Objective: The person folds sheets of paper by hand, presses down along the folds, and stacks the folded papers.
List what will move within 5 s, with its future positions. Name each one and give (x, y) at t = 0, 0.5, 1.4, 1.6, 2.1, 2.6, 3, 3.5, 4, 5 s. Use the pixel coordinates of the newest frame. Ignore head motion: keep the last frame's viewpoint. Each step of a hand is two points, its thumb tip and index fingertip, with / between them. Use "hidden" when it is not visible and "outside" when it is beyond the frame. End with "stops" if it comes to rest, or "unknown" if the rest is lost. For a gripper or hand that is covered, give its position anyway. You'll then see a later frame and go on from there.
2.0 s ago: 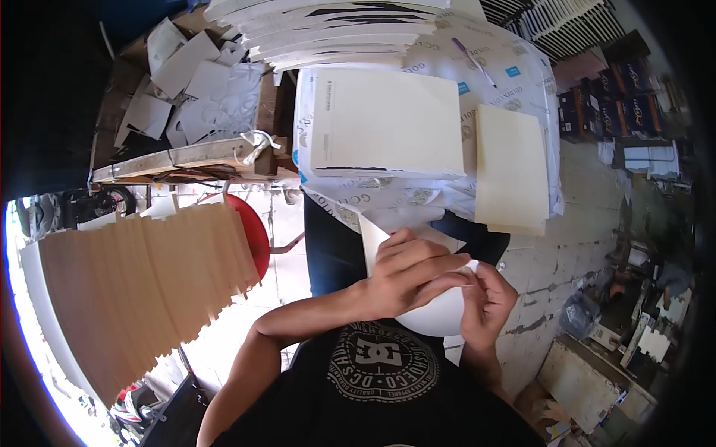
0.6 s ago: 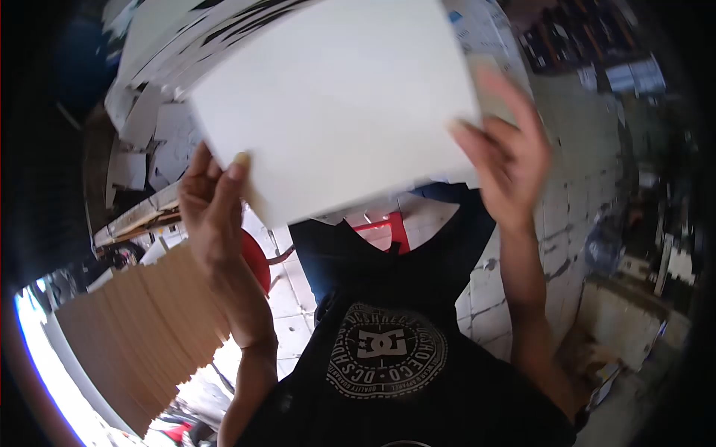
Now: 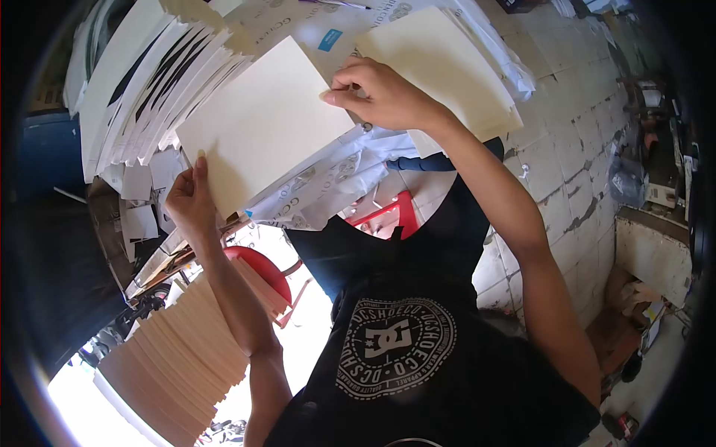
cream folded sheet: (266, 125) (270, 124) (274, 122) (275, 122) (271, 123) (260, 128) (257, 130) (264, 120) (252, 133) hidden
left hand: (200, 158)/(206, 169) (205, 155)/(209, 165) (208, 152)/(210, 160) (210, 151)/(210, 161) (211, 152)/(211, 162) (211, 155)/(211, 167) (225, 209)/(217, 208) (227, 200)/(231, 211) (224, 223)/(243, 232) (227, 218)/(236, 209)
right hand: (327, 100)/(348, 100) (332, 100)/(345, 104) (335, 100)/(353, 99) (336, 101)/(353, 99) (348, 138)/(332, 109) (342, 138)/(330, 113) (342, 137)/(330, 113) (259, 237)/(230, 200) (271, 229)/(237, 181) (510, 89)/(520, 89)

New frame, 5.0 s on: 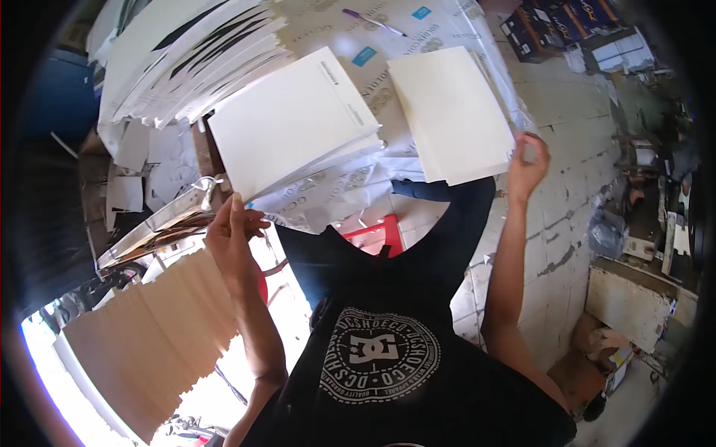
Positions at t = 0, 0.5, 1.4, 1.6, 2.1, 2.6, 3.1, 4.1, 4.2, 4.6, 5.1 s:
cream folded sheet: (453, 114) (507, 125) (355, 265) (408, 223) (427, 98) (289, 113) (290, 116) (287, 118) stops
left hand: (237, 201)/(245, 195) (399, 286)/(385, 254) (419, 268)/(414, 246) (245, 216)/(239, 217) (210, 199)/(208, 199) (250, 207)/(238, 205) (247, 207)/(240, 202) (239, 195)/(255, 207) stops
right hand: (516, 134)/(524, 135) (569, 166)/(565, 165) (421, 250)/(423, 249) (529, 230)/(528, 222) (499, 122)/(500, 102) (347, 94)/(351, 90) (347, 103)/(351, 96) (349, 104)/(364, 109) (349, 106)/(364, 111) (349, 107)/(364, 113) (350, 112)/(364, 106)

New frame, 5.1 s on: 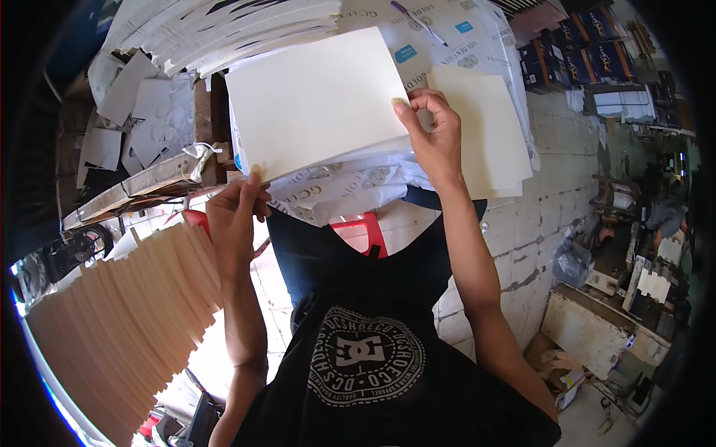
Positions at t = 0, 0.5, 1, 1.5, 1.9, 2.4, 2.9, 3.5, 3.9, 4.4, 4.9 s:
cream folded sheet: (318, 102) (321, 102) (259, 147) outside outside outside outside hidden hidden hidden hidden
cream folded sheet: (484, 132) (484, 132) (484, 132) (484, 132) (476, 133) (471, 130) (471, 130) (471, 130) (471, 130) (471, 130) (413, 177)
printed white book block: hidden hidden (260, 163) outside outside outside outside outside outside hidden hidden
stack of white book blocks: (218, 29) (218, 29) (218, 29) (218, 29) (218, 29) outside outside outside outside outside outside
left hand: (254, 174)/(268, 192) (254, 178)/(265, 197) (159, 277)/(203, 273) (205, 248)/(224, 250) (194, 234)/(207, 226) (128, 8)/(135, 8) (160, 64)/(171, 35) unknown
right hand: (396, 109)/(409, 106) (347, 196)/(377, 136) (342, 141)/(299, 97) outside (506, 143)/(533, 138) outside outside unknown

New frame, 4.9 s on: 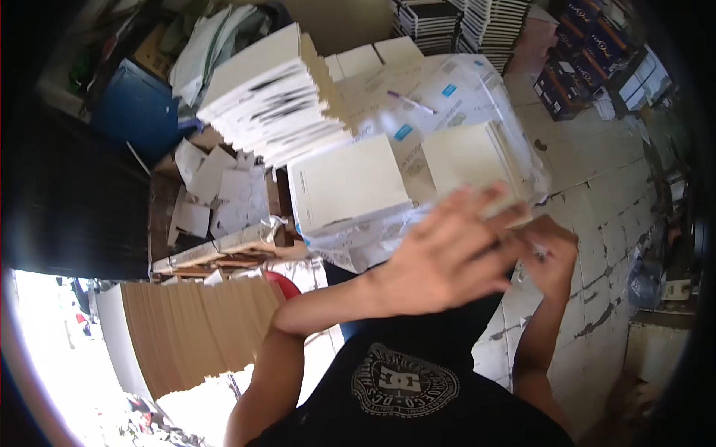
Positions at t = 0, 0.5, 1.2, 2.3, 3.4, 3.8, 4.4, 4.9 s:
cream folded sheet: (442, 231) (391, 284) (552, 163) (352, 185) (355, 187) (366, 187) (372, 184) (373, 183)
left hand: (501, 285)/(520, 236) (444, 267)/(444, 250) (227, 199)/(215, 198) (305, 204)/(300, 227) (304, 206)/(304, 219) (312, 234)/(300, 223) (309, 233)/(301, 227) (305, 232)/(301, 227)
right hand: (515, 239)/(518, 233) (444, 266)/(441, 258) (601, 243)/(597, 199) (392, 186)/(403, 186) (393, 189)/(411, 190) stops

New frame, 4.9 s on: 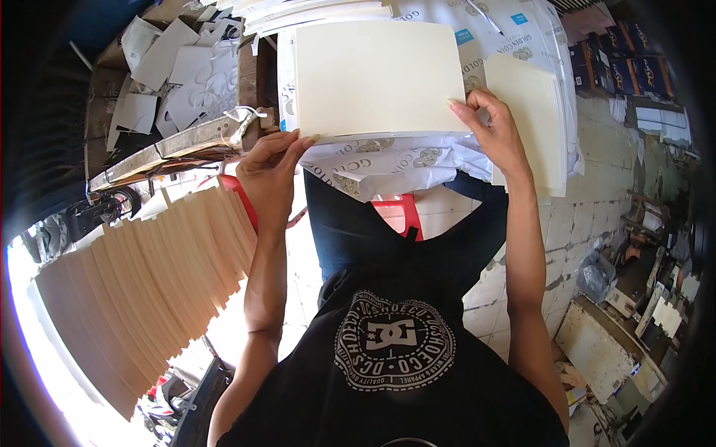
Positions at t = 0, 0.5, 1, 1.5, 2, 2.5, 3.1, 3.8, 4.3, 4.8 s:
cream folded sheet: (380, 79) (388, 78) (402, 86) hidden hidden hidden hidden hidden hidden hidden
cream folded sheet: (528, 121) (528, 121) (528, 121) (528, 121) (519, 122) (553, 270) (456, 270) (592, 195) (380, 69) (377, 74)
printed white book block: hidden hidden hidden (389, 40) (365, 74) (559, 161) (559, 161) hidden hidden hidden
left hand: (304, 140)/(298, 131) (304, 132)/(300, 133) (315, 173)/(320, 179) (341, 153)/(358, 143) (281, 128)/(275, 113) (609, 344)/(640, 328) (530, 266)/(528, 245) (174, 95)/(142, 104) (271, 138)/(283, 132) (295, 145)/(285, 134)
right hand: (453, 109)/(476, 119) (347, 174)/(349, 122) (356, 162)/(352, 114) (636, 113)/(608, 65) (569, 172)/(571, 178) (609, 310)/(612, 312) (534, 274)/(536, 266) (641, 296)/(655, 269) (458, 99)/(454, 100) (449, 102)/(446, 99)

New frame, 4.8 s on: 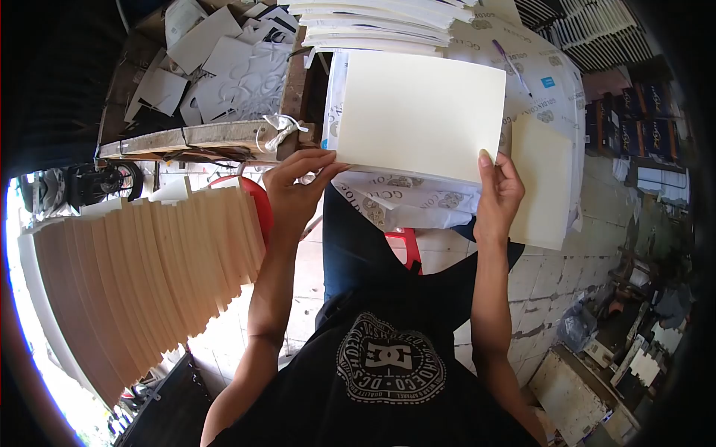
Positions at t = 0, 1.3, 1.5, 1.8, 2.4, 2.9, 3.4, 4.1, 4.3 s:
cream folded sheet: (421, 116) (429, 120) (431, 122) (443, 122) (428, 142) outside outside hidden hidden
cream folded sheet: (539, 182) (539, 182) (539, 182) (539, 182) (539, 182) (539, 183) (539, 183) (558, 281) (546, 318)
printed white book block: hidden hidden hidden hidden (416, 156) hidden outside hidden hidden
left hand: (341, 167)/(334, 155) (343, 147)/(339, 173) (343, 146)/(339, 173) (344, 146)/(339, 174) (244, 180)/(289, 182) unknown
right hand: (484, 157)/(480, 153) (479, 159)/(488, 171) (478, 164)/(489, 166) (363, 203)/(398, 145) (470, 163)/(463, 120) outside (558, 215)/(591, 224) (604, 325)/(606, 320) (588, 357)/(597, 343)

